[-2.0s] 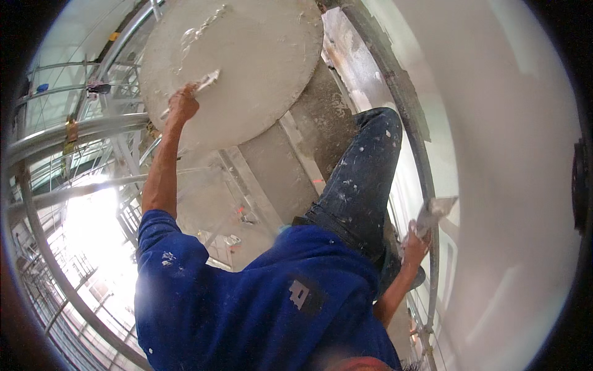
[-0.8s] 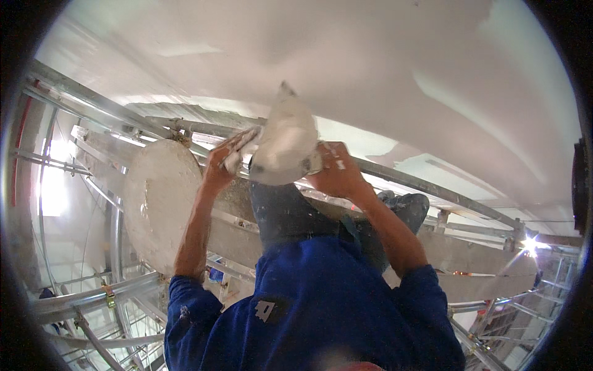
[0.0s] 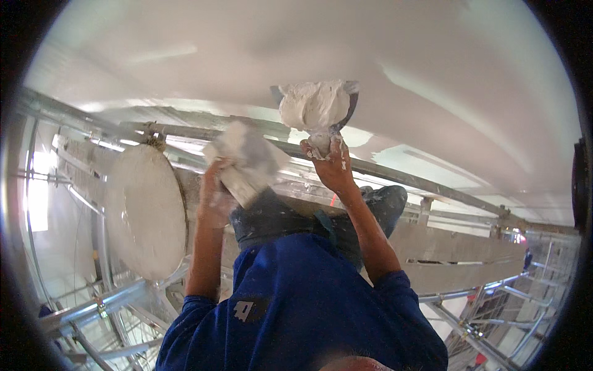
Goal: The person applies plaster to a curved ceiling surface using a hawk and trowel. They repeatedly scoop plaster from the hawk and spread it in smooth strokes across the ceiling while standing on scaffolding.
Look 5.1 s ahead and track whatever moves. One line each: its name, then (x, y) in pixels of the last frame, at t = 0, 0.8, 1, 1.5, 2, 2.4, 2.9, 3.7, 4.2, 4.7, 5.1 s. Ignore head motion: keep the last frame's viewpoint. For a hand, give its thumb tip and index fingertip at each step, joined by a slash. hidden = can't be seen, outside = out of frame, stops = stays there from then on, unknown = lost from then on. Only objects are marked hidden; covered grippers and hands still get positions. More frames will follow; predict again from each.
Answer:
wide rectangular plastering blade: (245, 162) (183, 124) (157, 119) (148, 100) (218, 101) (328, 109) (396, 147) (155, 107) (137, 103) (216, 103) (315, 112)
flared putty knife with handle: (317, 109) (332, 168) (371, 181) (377, 197) (382, 198) (401, 216) (397, 202) (390, 170) (390, 194) (392, 212) (399, 226)
left hand: (227, 161)/(236, 153) (171, 126)/(179, 119) (154, 119)/(159, 120) (154, 101)/(153, 100) (224, 102)/(222, 103) (341, 108)/(326, 102) (390, 174)/(394, 166) (163, 111)/(157, 110) (147, 105)/(146, 102) (225, 111)/(221, 110) (327, 121)/(319, 114)
right hand: (314, 154)/(306, 143) (333, 193)/(336, 188) (360, 212)/(363, 201) (367, 228)/(367, 212) (372, 224)/(368, 214) (386, 237)/(392, 225) (388, 226)/(391, 214) (361, 188)/(370, 182) (369, 219)/(382, 205) (376, 220)/(384, 219) (388, 236)/(399, 235)

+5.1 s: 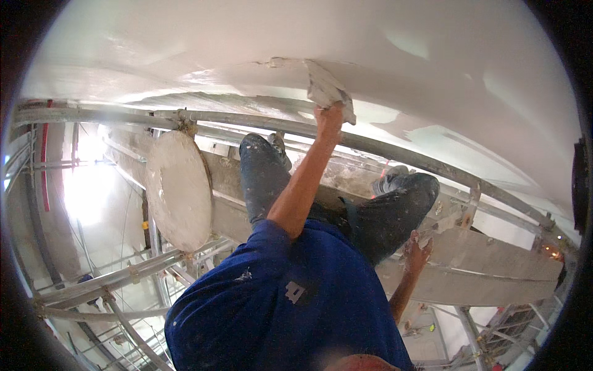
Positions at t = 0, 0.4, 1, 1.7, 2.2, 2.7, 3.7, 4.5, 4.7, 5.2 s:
wide rectangular plastering blade: (329, 91) (454, 114) (310, 130) (181, 102) (158, 83) (189, 78) (421, 107) (230, 98) (181, 89) (161, 84)
flared putty knife with handle: (429, 225) (435, 210) (383, 160) (316, 142) (378, 170) (392, 176) (430, 198) (349, 130) (393, 160) (399, 182)
left hand: (343, 100)/(336, 92) (448, 139)/(449, 123) (298, 141)/(304, 124) (172, 118)/(181, 117) (161, 81)/(158, 81) (194, 80)/(191, 78) (425, 141)/(426, 130) (233, 108)/(232, 101) (182, 95)/(179, 94) (166, 87)/(165, 84)
right hand: (413, 236)/(428, 236) (411, 237)/(420, 223) (370, 191)/(366, 179) (325, 162)/(326, 154) (370, 202)/(366, 192) (382, 210)/(376, 197) (412, 225)/(416, 213) (336, 166)/(335, 143) (372, 191)/(368, 173) (378, 215)/(373, 198)

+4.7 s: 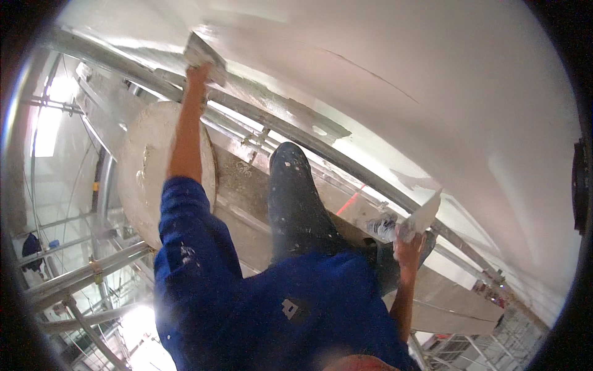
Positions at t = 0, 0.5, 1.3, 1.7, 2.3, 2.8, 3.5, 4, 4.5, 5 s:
wide rectangular plastering blade: (206, 58) (178, 42) (374, 123) (450, 163) (415, 214) (212, 62) (228, 53) (388, 124) (478, 207) (422, 207)
flared putty knife with handle: (421, 218) (418, 235) (426, 255) (425, 267) (412, 216) (414, 213) (416, 231) (427, 256) (432, 254) (422, 219)
left hand: (205, 66)/(199, 63) (183, 47)/(183, 43) (381, 137)/(379, 129) (446, 186)/(446, 176) (404, 231)/(431, 219) (216, 70)/(212, 65) (232, 56)/(227, 52) (395, 138)/(392, 128) (465, 224)/(468, 218) (410, 222)/(435, 210)
right hand: (394, 237)/(397, 223) (392, 257)/(393, 244) (401, 264)/(409, 257) (399, 276)/(410, 268) (403, 242)/(409, 235) (391, 239)/(395, 227) (391, 256)/(392, 242) (399, 269)/(405, 261) (407, 270)/(416, 261) (407, 245)/(414, 236)

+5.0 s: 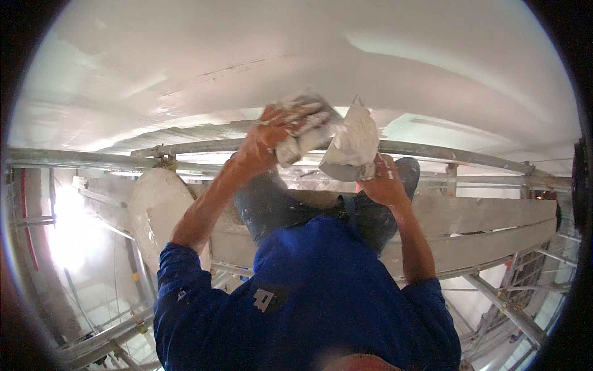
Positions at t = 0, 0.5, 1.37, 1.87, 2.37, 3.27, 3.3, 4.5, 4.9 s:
wide rectangular plastering blade: (304, 127) (252, 165) (232, 162) (138, 127) (122, 121) (265, 52) (281, 49) (235, 142) (142, 130)
flared putty knife with handle: (353, 144) (298, 125) (264, 132) (335, 155) (354, 162) (399, 164) (401, 167) (289, 143) (349, 145)
left hand: (307, 147)/(320, 121) (246, 148)/(263, 151) (204, 163)/(220, 149) (134, 130)/(139, 130) (124, 118)/(121, 121) (294, 59)/(268, 57) (309, 58)/(283, 54) (242, 156)/(243, 134) (145, 132)/(143, 132)
right hand: (357, 178)/(354, 164) (303, 154)/(306, 141) (285, 151)/(263, 124) (338, 181)/(346, 166) (352, 190)/(350, 181) (390, 197)/(387, 186) (392, 196)/(389, 186) (307, 169)/(307, 146) (350, 178)/(340, 168)

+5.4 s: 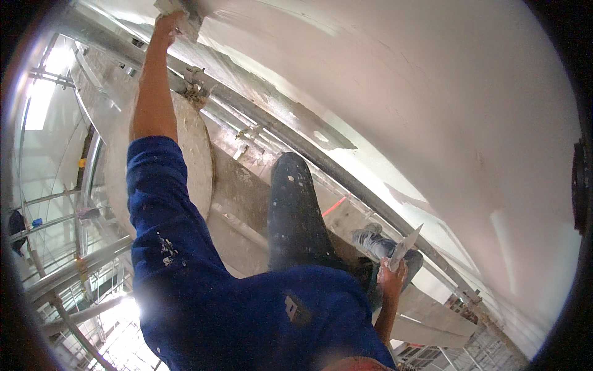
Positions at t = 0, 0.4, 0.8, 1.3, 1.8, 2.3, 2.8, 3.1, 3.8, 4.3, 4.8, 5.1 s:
wide rectangular plastering blade: (182, 15) (252, 35) (413, 137) (475, 234) (426, 284) (366, 245) (190, 29) outside (264, 1) (501, 195) (436, 308) (397, 259)
flared putty knife with handle: (405, 248) (406, 255) (409, 270) (416, 276) (423, 254) (431, 223) (363, 197) (381, 224) (395, 239) (415, 254) (404, 238) (395, 224)
left hand: (184, 18)/(182, 11) (259, 45)/(251, 38) (413, 164)/(409, 145) (462, 250)/(468, 238) (411, 295)/(434, 293) (346, 227)/(357, 218) (165, 37)/(173, 37) outside outside (494, 216)/(499, 198) (426, 313)/(441, 306) (380, 271)/(411, 269)
right hand: (381, 269)/(384, 259) (382, 271)/(389, 264) (388, 281)/(395, 276) (394, 287)/(400, 281) (397, 278)/(409, 272) (411, 233)/(431, 227) (365, 217)/(368, 203) (370, 246)/(381, 239) (378, 261)/(382, 254) (392, 272)/(398, 266) (401, 270)/(411, 265) (381, 251)/(389, 243)

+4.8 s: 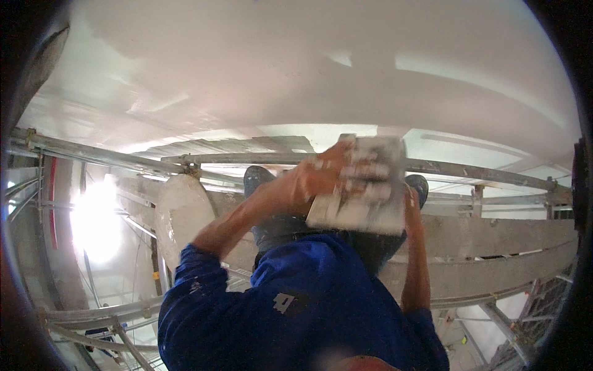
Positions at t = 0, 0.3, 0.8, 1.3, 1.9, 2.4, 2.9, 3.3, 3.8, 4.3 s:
wide rectangular plastering blade: (361, 185) (266, 165) (143, 132) (144, 126) (219, 95) (403, 71) (369, 188) (283, 148) (290, 185) (147, 137)
flared putty knife with handle: (358, 165) (327, 157) (362, 167) (366, 174) (385, 188) (425, 198) (386, 185) (355, 154) (316, 131) (348, 173)
left hand: (350, 198)/(371, 180) (269, 185)/(282, 164) (145, 131)/(143, 132) (145, 124)/(144, 123) (229, 96)/(220, 93) (407, 97)/(398, 82) (351, 210)/(376, 204) (278, 155)/(281, 144) (256, 178)/(275, 174) (140, 144)/(145, 142)
right hand: (386, 198)/(395, 187) (338, 189)/(334, 176) (359, 203)/(351, 191) (361, 208)/(353, 195) (376, 218)/(378, 204) (408, 219)/(420, 209) (374, 204)/(384, 186) (353, 192)/(355, 174) (329, 157)/(328, 147) (354, 197)/(355, 185)

